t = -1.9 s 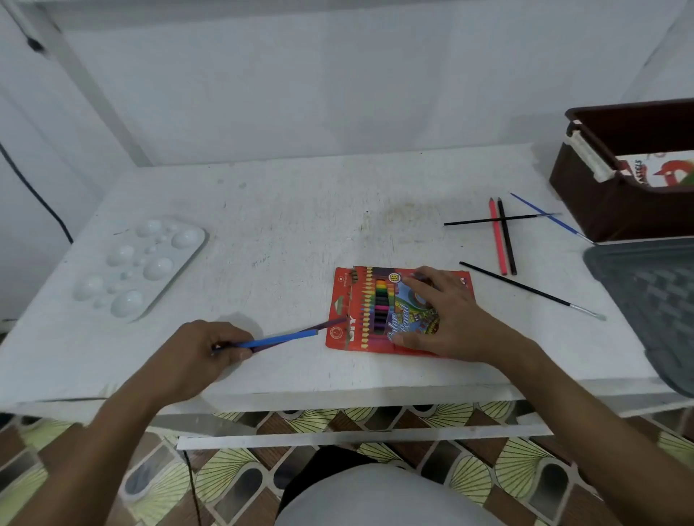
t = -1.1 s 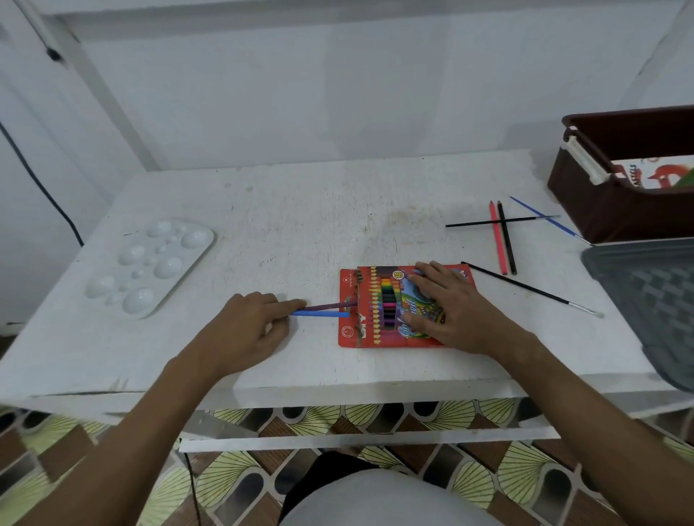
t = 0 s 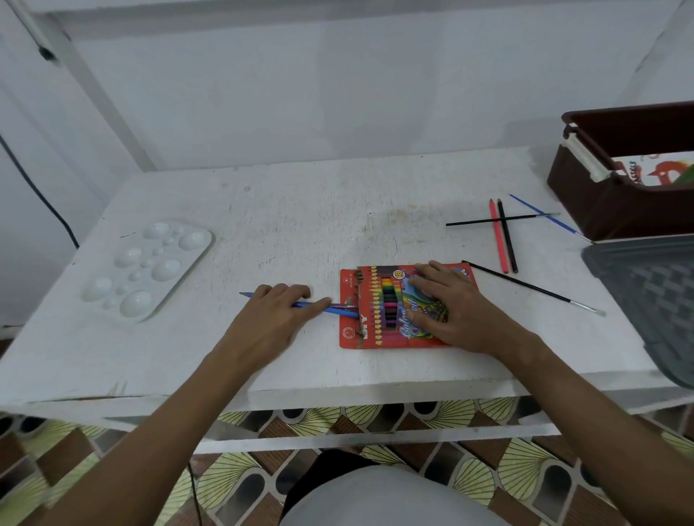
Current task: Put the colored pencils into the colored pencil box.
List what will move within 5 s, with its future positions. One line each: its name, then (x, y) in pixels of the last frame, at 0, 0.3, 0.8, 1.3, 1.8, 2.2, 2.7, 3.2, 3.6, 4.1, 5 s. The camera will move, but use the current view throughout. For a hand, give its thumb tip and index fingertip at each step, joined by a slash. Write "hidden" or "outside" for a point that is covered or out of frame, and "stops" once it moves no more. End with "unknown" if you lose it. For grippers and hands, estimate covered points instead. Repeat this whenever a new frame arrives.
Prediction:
blue and brown colored pencils: (303, 305) (307, 306) (314, 317) (341, 314) (356, 313) (358, 313) hidden hidden hidden hidden hidden
red and black colored pencils: (502, 235) (502, 235) (502, 235) (502, 235) (502, 235) (502, 235) (502, 235) (502, 235) (502, 235) (502, 235) (515, 243)
red colored pencil box: (410, 307) (414, 307) (413, 306) (411, 307) (411, 307) (410, 307) (410, 307) (413, 307) (423, 302) (450, 308) (488, 310)
left hand: (293, 324)/(320, 298) (315, 319)/(335, 300) (339, 322)/(343, 311) (327, 322)/(325, 300) (356, 319)/(353, 299) (341, 312)/(344, 304) (362, 307)/(369, 298) (364, 318)/(367, 305) (390, 300)/(390, 272) (415, 267)/(417, 257) (506, 233)/(519, 233)
right hand: (409, 315)/(407, 276) (403, 322)/(399, 278) (403, 317)/(399, 279) (426, 298)/(425, 272) (429, 301)/(427, 273) (430, 301)/(427, 274) (428, 302)/(425, 271) (431, 298)/(424, 267) (430, 300)/(427, 261) (461, 309)/(463, 268) (501, 306)/(504, 271)

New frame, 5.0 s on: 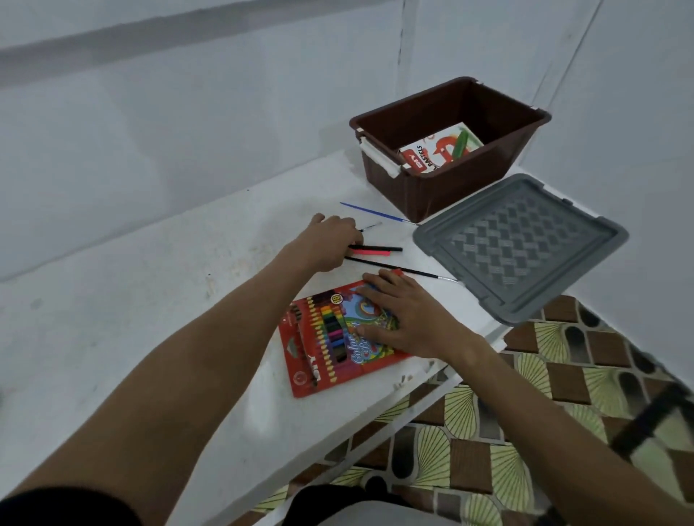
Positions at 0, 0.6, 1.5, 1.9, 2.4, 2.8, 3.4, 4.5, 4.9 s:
red and black colored pencils: (359, 249) (358, 237) (232, 353) (239, 353) (254, 358) (286, 353) hidden (288, 348) (289, 349)
left hand: (347, 244)/(360, 238) (350, 241)/(352, 235) (233, 355)/(250, 346) (247, 357)/(262, 346) (270, 359)/(283, 346) (297, 356)/(300, 331) (300, 342)/(302, 322) (302, 348)/(307, 323) (309, 340)/(314, 325)
right hand: (360, 326)/(356, 285) (361, 329)/(355, 284) (361, 321)/(350, 289) (330, 343)/(325, 316) (328, 330)/(321, 324) (352, 313)/(342, 294) (360, 316)/(356, 287) (348, 338)/(348, 283) (344, 333)/(336, 285)

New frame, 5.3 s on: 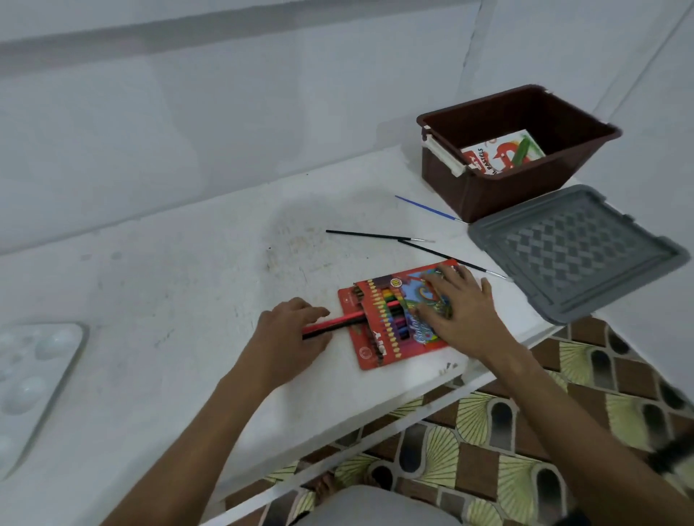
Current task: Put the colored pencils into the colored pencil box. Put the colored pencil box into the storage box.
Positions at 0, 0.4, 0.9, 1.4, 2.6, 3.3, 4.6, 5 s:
red and black colored pencils: (345, 321) (364, 320) (360, 314) hidden hidden hidden hidden hidden
red colored pencil box: (408, 313) (411, 314) (405, 313) (406, 315) (384, 320) (370, 268) (497, 154) (492, 163)
left hand: (328, 328)/(328, 309) (365, 317)/(369, 309) (343, 319)/(349, 310) (354, 317)/(358, 311) (329, 308)/(310, 344) (341, 255)/(336, 243) (494, 139)/(478, 139) (489, 147)/(470, 141)
right hand: (419, 303)/(425, 274) (415, 309)/(421, 276) (418, 305)/(420, 274) (423, 307)/(418, 275) (379, 293)/(395, 290) (375, 247)/(381, 243) (533, 132)/(534, 112) (531, 144)/(526, 120)

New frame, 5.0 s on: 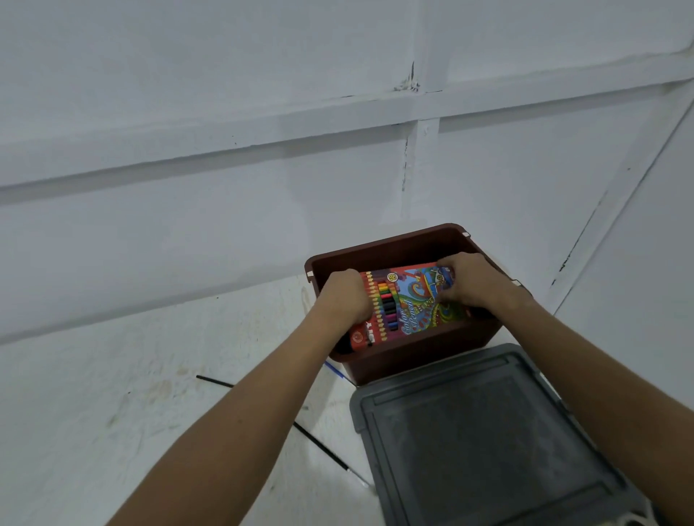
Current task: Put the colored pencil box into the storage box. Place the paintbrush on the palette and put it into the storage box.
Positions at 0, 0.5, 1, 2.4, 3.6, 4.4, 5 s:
red colored pencil box: (403, 306) (415, 296) stops
white paint palette: outside outside outside (182, 461) stops
short black paintbrush: (249, 392) (249, 392) (249, 392) (249, 392) (188, 360) (178, 445) (189, 453)
long black paintbrush: (320, 445) (320, 445) (320, 445) (320, 445) (252, 398) (163, 458) (172, 467)
left hand: (377, 300)/(360, 290) (152, 390)/(150, 376) outside (117, 501)/(152, 430) (116, 379)/(136, 374) (132, 471)/(137, 435) (133, 473)/(144, 468)
right hand: (434, 296)/(436, 265) (176, 366)/(175, 348) outside (219, 481)/(245, 437) (248, 390)/(251, 381) (176, 450)/(183, 423) (201, 459)/(208, 441)

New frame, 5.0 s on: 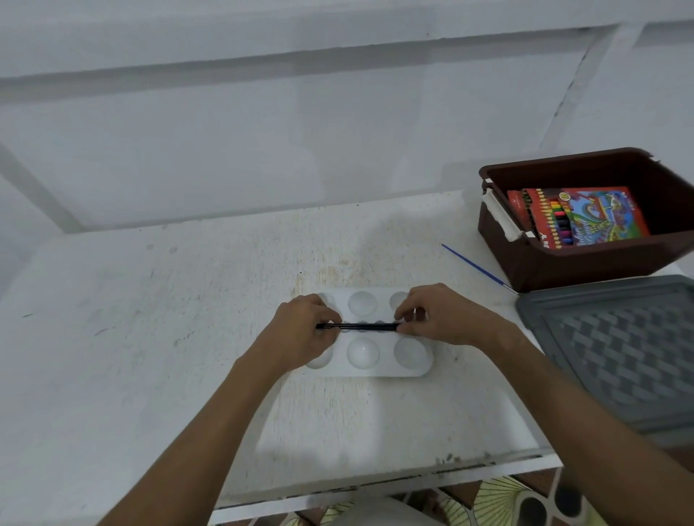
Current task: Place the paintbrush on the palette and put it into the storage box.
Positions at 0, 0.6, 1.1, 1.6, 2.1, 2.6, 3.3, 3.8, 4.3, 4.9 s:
white paint palette: (365, 332) (365, 332) (365, 332) (365, 332) (365, 332) (365, 332) (365, 331) (368, 329) (539, 191) (596, 216)
short black paintbrush: (373, 324) (377, 322) (377, 322) (371, 322) (369, 322) (373, 324) (378, 327) (375, 325) (524, 188) (568, 224)
long black paintbrush: (376, 328) (380, 328) (380, 329) (376, 329) (369, 329) (374, 331) (375, 335) (372, 332) (570, 187) (622, 218)
thin blue paintbrush: (478, 268) (472, 263) (465, 272) (372, 300) (363, 323) (368, 324) (366, 324) (365, 326) (551, 182) (604, 216)
left hand: (337, 329)/(342, 327) (335, 330)/(338, 319) (333, 331)/(332, 317) (330, 335)/(329, 320) (331, 333)/(329, 305) (328, 333)/(328, 319) (320, 332)/(322, 314) (319, 333)/(320, 322) (481, 194)/(475, 187) (558, 223)/(549, 220)
right hand: (396, 326)/(394, 316) (480, 276)/(471, 271) (472, 278)/(461, 270) (380, 296)/(367, 292) (377, 327)/(372, 303) (398, 329)/(396, 305) (421, 342)/(417, 316) (419, 331)/(414, 319) (610, 189)/(596, 181) (647, 218)/(633, 214)

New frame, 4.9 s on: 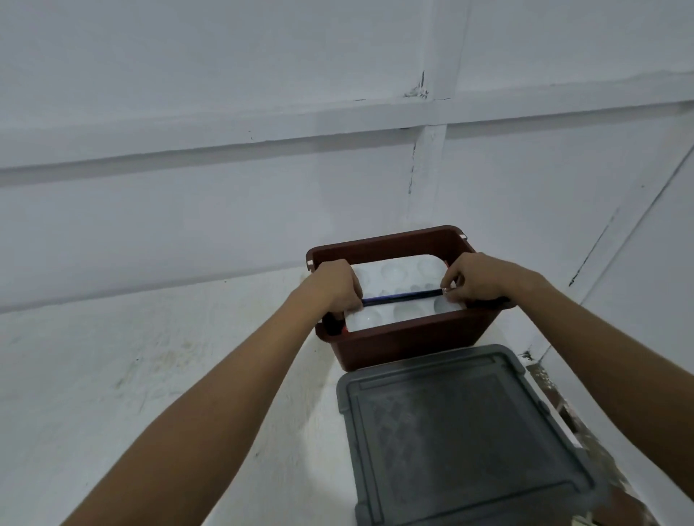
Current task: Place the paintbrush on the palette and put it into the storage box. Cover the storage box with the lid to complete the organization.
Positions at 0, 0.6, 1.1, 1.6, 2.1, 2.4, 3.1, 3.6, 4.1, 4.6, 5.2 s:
gray plastic lid: (455, 436) (455, 436) (455, 436) (450, 435) (447, 457) (457, 399) (398, 276) stops
left hand: (361, 303)/(360, 299) (362, 304)/(355, 303) (380, 329)/(366, 330) (364, 459)/(336, 471) (340, 479)/(329, 456) (332, 415)/(321, 401) (321, 294)/(313, 306) (320, 292)/(316, 307) (323, 285)/(311, 287) (322, 285)/(312, 312) (314, 281)/(315, 287)
right hand: (446, 293)/(441, 289) (447, 301)/(445, 290) (467, 332)/(470, 323) (521, 444)/(544, 415) (539, 516)/(574, 464) (572, 469)/(614, 406) (470, 277)/(484, 259) (486, 274)/(483, 265) (477, 260)/(479, 256) (476, 251)/(476, 270) (485, 253)/(477, 251)

